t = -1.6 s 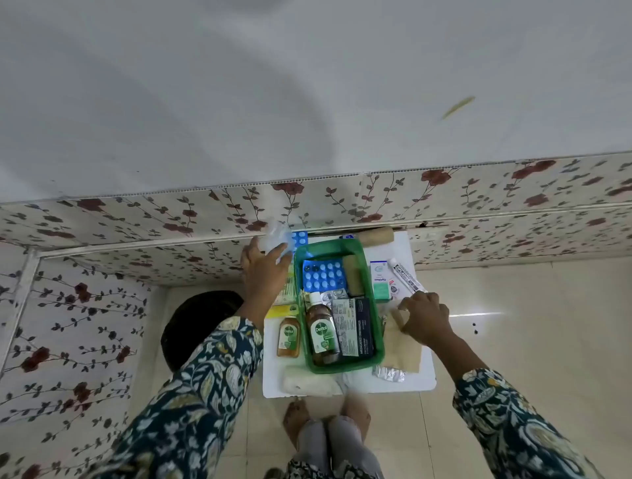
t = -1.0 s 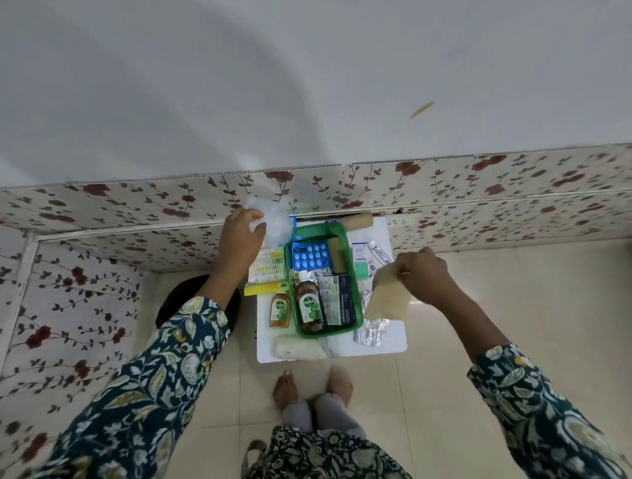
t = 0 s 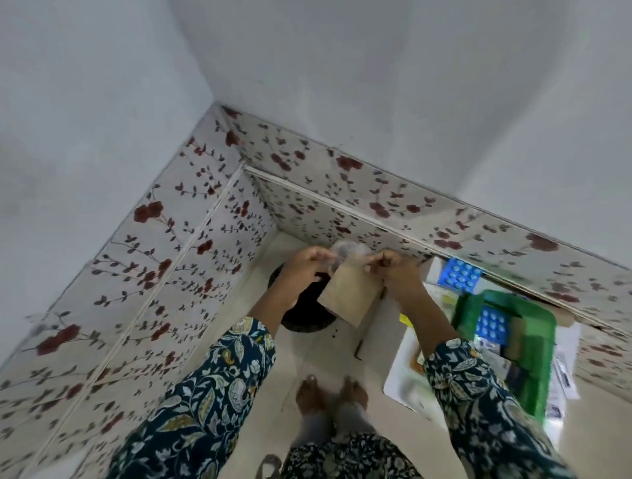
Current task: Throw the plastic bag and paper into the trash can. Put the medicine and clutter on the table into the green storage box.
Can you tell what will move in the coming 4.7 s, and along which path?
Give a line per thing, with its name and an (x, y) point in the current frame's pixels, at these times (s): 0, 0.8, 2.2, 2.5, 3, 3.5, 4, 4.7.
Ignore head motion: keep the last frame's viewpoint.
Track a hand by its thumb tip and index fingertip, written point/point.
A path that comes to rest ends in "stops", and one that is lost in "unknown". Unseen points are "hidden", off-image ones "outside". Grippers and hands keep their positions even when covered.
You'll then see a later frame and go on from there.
clear plastic bag: (346, 253) (306, 289) stops
brown paper piece: (352, 290) (300, 300) stops
small amber antiseptic bottle: (419, 361) (419, 361) (419, 361) (429, 352) (426, 375) (510, 374) (507, 384) (542, 395)
white gauze roll: (423, 400) (423, 400) (423, 400) (425, 404) (430, 412) (521, 381) (524, 398) hidden
white and green medicine box: (539, 359) (539, 359) (539, 359) (539, 359) (539, 359) (539, 359) (539, 359) (537, 344)
left hand: (329, 262)/(338, 260) (285, 287)/(290, 287) (435, 381)/(414, 361) (431, 364)/(414, 345) (425, 381)/(413, 380) (500, 373)/(489, 369) (489, 371)/(481, 360) (556, 368)/(562, 336)
right hand: (366, 270)/(367, 265) (318, 293)/(314, 286) (446, 437)/(437, 405) (418, 455)/(419, 422) (436, 469)/(439, 440) (530, 397)/(542, 384) (543, 406)/(534, 393) (536, 434)/(541, 429)

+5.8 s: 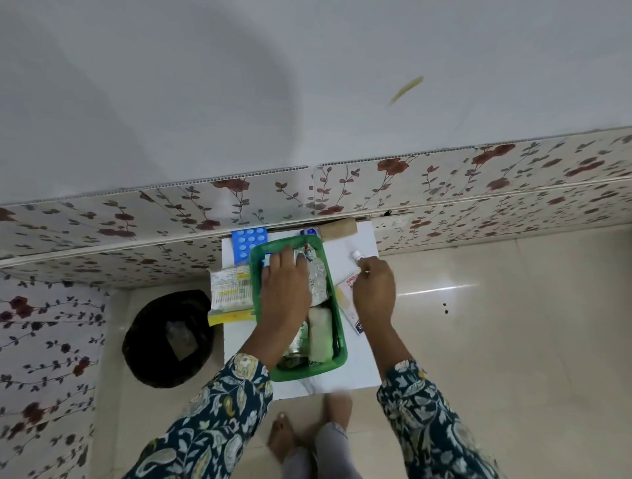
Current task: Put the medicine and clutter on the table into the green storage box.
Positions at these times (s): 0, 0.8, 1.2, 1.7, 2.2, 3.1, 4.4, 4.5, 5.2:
white ointment tube: (358, 259) (394, 269) (379, 277) (298, 273) hidden hidden hidden hidden (296, 270)
Hansaplast plaster packet: (349, 301) (371, 312) (316, 283) (297, 307) (289, 319) stops
brown bandage roll: (338, 229) (338, 229) (338, 229) (338, 229) (334, 230) (379, 263) hidden hidden (317, 337)
small blue and white bottle: (310, 232) (310, 232) (310, 232) (310, 232) (309, 232) hidden (300, 353) stops
yellow cotton swab packet: (232, 294) (232, 294) (232, 294) (232, 294) (232, 294) (232, 294) (229, 294) (227, 293) (158, 300)
left hand: (295, 275)/(298, 248) (360, 287)/(361, 269) (326, 252)/(328, 242) (285, 313)/(285, 280) (288, 237)/(295, 223) (343, 229)/(344, 216) (227, 298)/(203, 290) (231, 295)/(213, 285) (172, 299)/(166, 298)
right hand: (368, 276)/(362, 262) (408, 283)/(405, 280) (382, 299)/(383, 292) (318, 300)/(312, 290) (340, 243)/(329, 222) (375, 257)/(383, 256) (253, 265)/(249, 265) (241, 252)/(240, 249) (223, 258)/(250, 233)

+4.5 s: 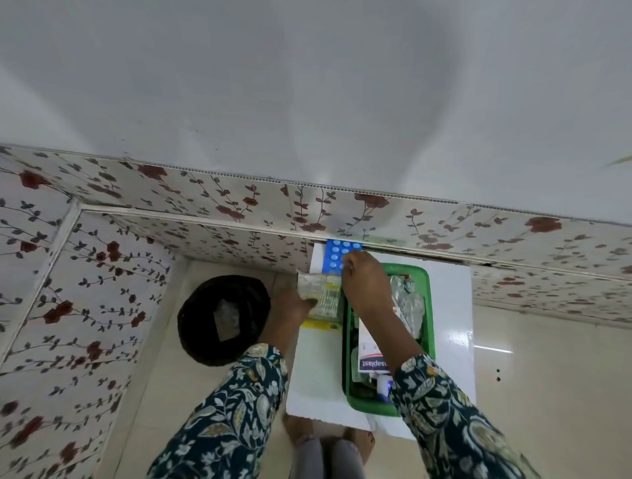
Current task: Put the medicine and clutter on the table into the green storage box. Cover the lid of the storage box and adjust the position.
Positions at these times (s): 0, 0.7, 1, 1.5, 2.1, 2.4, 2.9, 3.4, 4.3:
yellow cotton swab packet: (320, 300) (263, 289) (255, 287) (285, 283) (410, 344) (421, 342) (434, 345) (434, 345) hidden
blue pill blister pack: (341, 256) (344, 252) (320, 263) (355, 262) (440, 305) (440, 305) (440, 305) (440, 305) hidden
green storage box: (389, 339) (389, 339) (389, 339) (389, 339) (389, 339) (389, 339) (388, 335) (366, 325) (398, 332)
green lid with yellow label: hidden hidden hidden hidden hidden hidden hidden (436, 341) (403, 328)
left hand: (317, 301)/(298, 285) (262, 289)/(256, 286) (257, 286)/(250, 282) (286, 276)/(280, 270) (372, 323)/(368, 319) (370, 341)/(380, 297) (369, 345)/(357, 328) (338, 338)/(344, 327) (385, 358)/(361, 330)
right hand: (350, 265)/(345, 261) (314, 262)/(346, 245) (307, 277)/(317, 265) (380, 265)/(376, 257) (441, 334)/(427, 316) (412, 355)/(397, 333) (432, 348)/(435, 343) (469, 352)/(471, 354) (447, 384)/(445, 366)

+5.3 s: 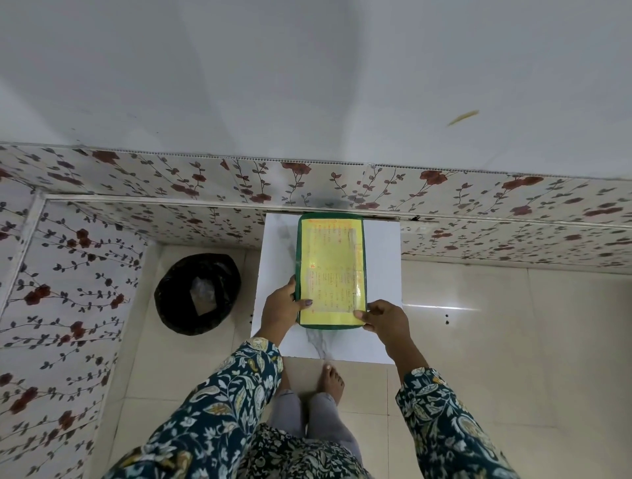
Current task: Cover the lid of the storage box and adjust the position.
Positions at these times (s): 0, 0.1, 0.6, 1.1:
left hand: (312, 303)/(301, 277) (314, 305)/(293, 281) (311, 316)/(303, 295) (317, 260)/(310, 215)
right hand: (354, 313)/(364, 311) (354, 314)/(363, 311) (356, 322)/(366, 319) (344, 244)/(353, 218)

